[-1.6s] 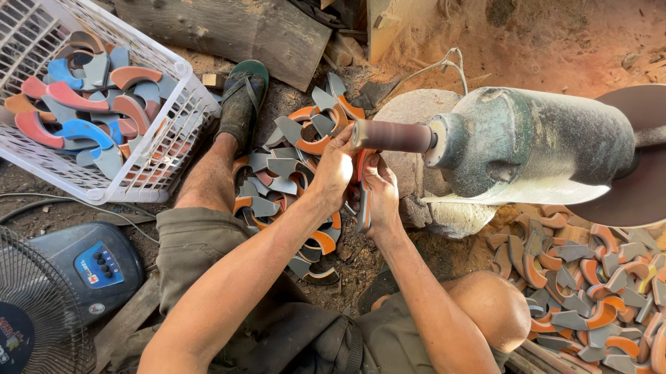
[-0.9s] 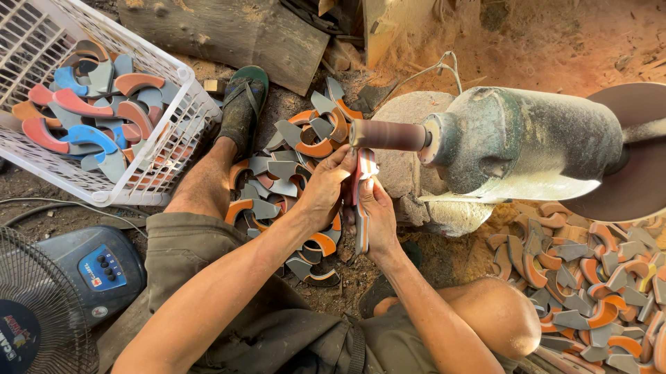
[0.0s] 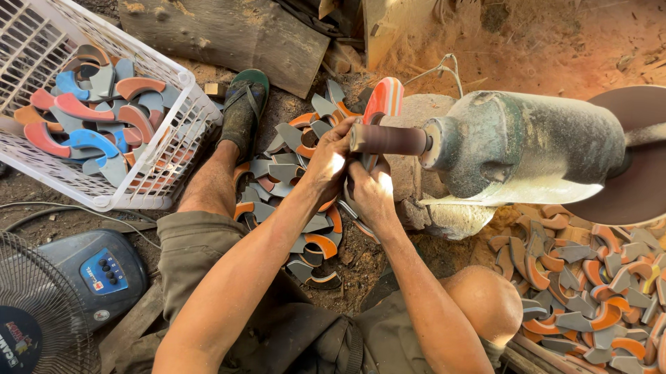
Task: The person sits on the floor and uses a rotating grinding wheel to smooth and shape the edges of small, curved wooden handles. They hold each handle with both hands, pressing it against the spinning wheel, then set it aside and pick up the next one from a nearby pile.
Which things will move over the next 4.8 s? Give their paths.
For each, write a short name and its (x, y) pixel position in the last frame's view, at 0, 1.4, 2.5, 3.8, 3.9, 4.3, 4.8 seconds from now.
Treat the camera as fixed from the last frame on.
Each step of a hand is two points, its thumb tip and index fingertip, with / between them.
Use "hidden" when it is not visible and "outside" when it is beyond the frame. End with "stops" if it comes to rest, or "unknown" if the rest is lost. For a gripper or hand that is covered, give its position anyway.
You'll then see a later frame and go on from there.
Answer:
curved red and grey wooden handle: (375, 123) (369, 136) (362, 180) (360, 178) (357, 179) (358, 166) (363, 146)
left hand: (362, 129)/(373, 121) (356, 144)/(366, 140) (350, 161)/(361, 162) (347, 163)/(355, 164) (344, 164)/(354, 168) (344, 140)/(359, 143) (353, 113)/(365, 124)
right hand: (355, 177)/(352, 167) (353, 182)/(349, 194) (366, 202)/(374, 198) (373, 202)/(374, 197) (372, 206)/(376, 203) (368, 189)/(369, 188) (360, 172)/(365, 174)

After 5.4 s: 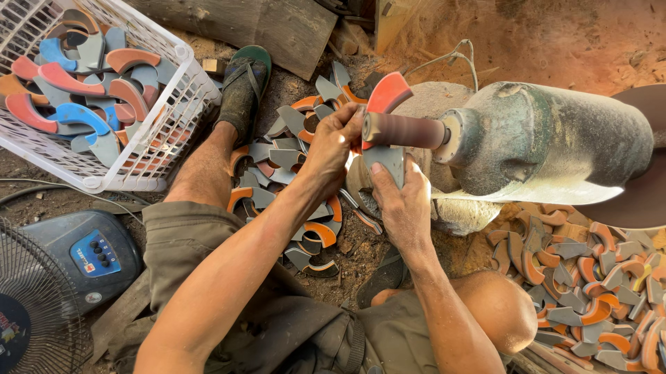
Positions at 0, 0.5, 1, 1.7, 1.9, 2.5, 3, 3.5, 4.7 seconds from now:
curved red and grey wooden handle: (376, 137) (369, 165) (364, 177) (361, 169) (363, 163) (374, 134) (369, 165) (373, 149) (370, 138)
left hand: (367, 110)/(376, 118) (354, 140)/(358, 147) (346, 157)/(347, 162) (351, 118)/(362, 134) (361, 101)/(370, 112) (364, 63)/(380, 71) (366, 93)/(379, 117) (369, 77)/(373, 81) (342, 74)/(365, 78)
right hand: (375, 167)/(377, 168) (382, 190)/(378, 184) (382, 205)/(376, 195) (364, 202)/(377, 193) (389, 176)/(366, 173) (383, 155)/(371, 144) (378, 180)/(359, 170) (386, 170)/(370, 164) (389, 151)/(376, 140)

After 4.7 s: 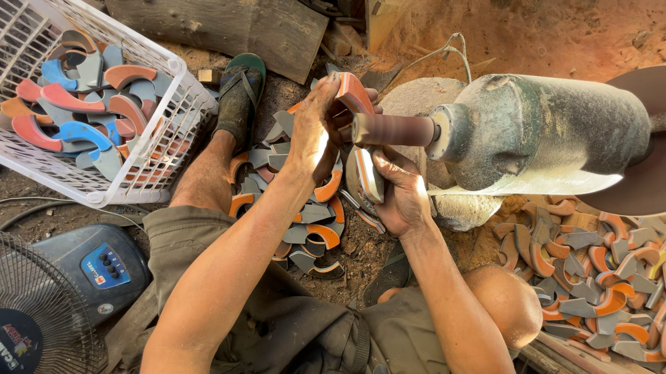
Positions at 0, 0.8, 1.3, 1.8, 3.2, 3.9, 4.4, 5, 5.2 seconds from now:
curved red and grey wooden handle: (360, 140) (359, 152) (359, 175) (368, 193) (364, 194) (365, 180) (344, 171) (369, 116) (370, 113)
left hand: (327, 78)/(352, 80) (344, 81)/(359, 100) (351, 103)/(372, 122) (362, 132)/(384, 146) (355, 136)/(373, 148) (361, 133)/(374, 131) (339, 120)/(354, 121) (351, 118)/(363, 110) (352, 113)/(367, 106)
right hand: (380, 153)/(367, 141) (364, 172)/(356, 154) (360, 189)/(350, 171) (364, 212)/(355, 192) (378, 191)/(350, 201) (371, 169)/(359, 188) (351, 191)/(338, 202) (342, 156)/(344, 166) (343, 152)/(342, 162)

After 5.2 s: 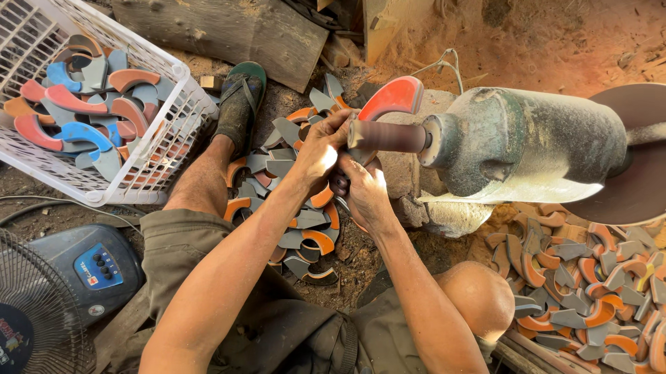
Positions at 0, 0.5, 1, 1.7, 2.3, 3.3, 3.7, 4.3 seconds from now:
curved red and grey wooden handle: (368, 121) (366, 118) (366, 121) (356, 123) (357, 116) (363, 173) (361, 166) (362, 153)
left hand: (351, 120)/(365, 113) (351, 115)/(363, 108) (350, 127)/(364, 127) (349, 130)/(366, 123) (349, 121)/(366, 116) (346, 168)/(348, 156) (322, 121)/(329, 118) (355, 121)/(360, 108)
right hand: (341, 156)/(340, 166) (342, 152)/(340, 155) (342, 162)/(341, 174) (362, 177)/(364, 175) (368, 172)/(365, 167) (401, 162)/(379, 169) (391, 164)/(364, 179) (343, 169)/(344, 178)

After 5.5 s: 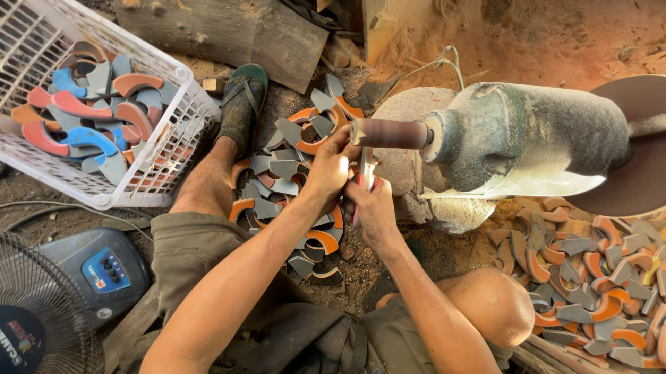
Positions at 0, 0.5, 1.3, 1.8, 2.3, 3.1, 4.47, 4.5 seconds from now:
curved red and grey wooden handle: (364, 179) (368, 160) (368, 167) (366, 190) (371, 152) (370, 187) (366, 196) (365, 196)
left hand: (361, 141)/(369, 127) (362, 126)/(368, 115) (360, 130)/(370, 124) (359, 164)/(371, 154) (368, 123)/(375, 113) (358, 161)/(374, 153) (356, 159)/(358, 151) (353, 159)/(355, 152)
right hand: (346, 184)/(347, 192) (350, 176)/(356, 189) (350, 181)/(354, 194) (347, 214)/(349, 229) (365, 169)/(365, 175) (359, 212)/(363, 224) (358, 198)/(356, 194) (363, 198)/(359, 188)

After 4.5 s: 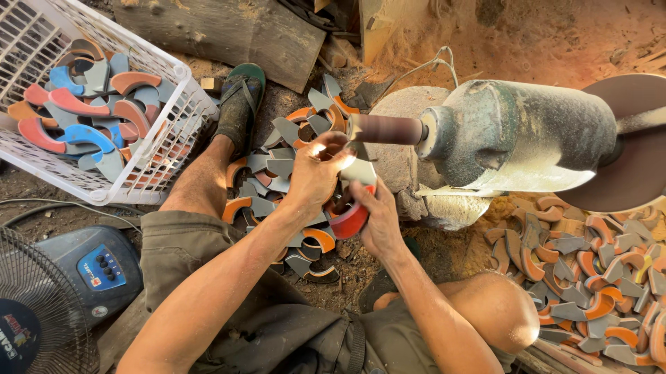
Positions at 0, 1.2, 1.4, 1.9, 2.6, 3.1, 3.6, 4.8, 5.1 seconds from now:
curved red and grey wooden handle: (361, 189) (364, 144) (364, 151) (361, 179) (361, 200) (370, 158) (369, 161) (353, 169) (352, 155)
left hand: (350, 153)/(351, 145) (356, 99)/(364, 97) (357, 105)/(367, 106) (354, 129)/(367, 133) (357, 158)/(372, 156) (358, 120)/(370, 121) (360, 117)/(370, 115) (350, 124)/(358, 117) (348, 110)/(357, 107)
right hand: (360, 191)/(356, 181) (372, 126)/(357, 139) (369, 132)/(356, 146) (366, 166)/(353, 173) (375, 179)/(354, 189) (374, 138)/(363, 139) (376, 141)/(364, 144) (361, 155)/(349, 164) (363, 139)/(348, 149)

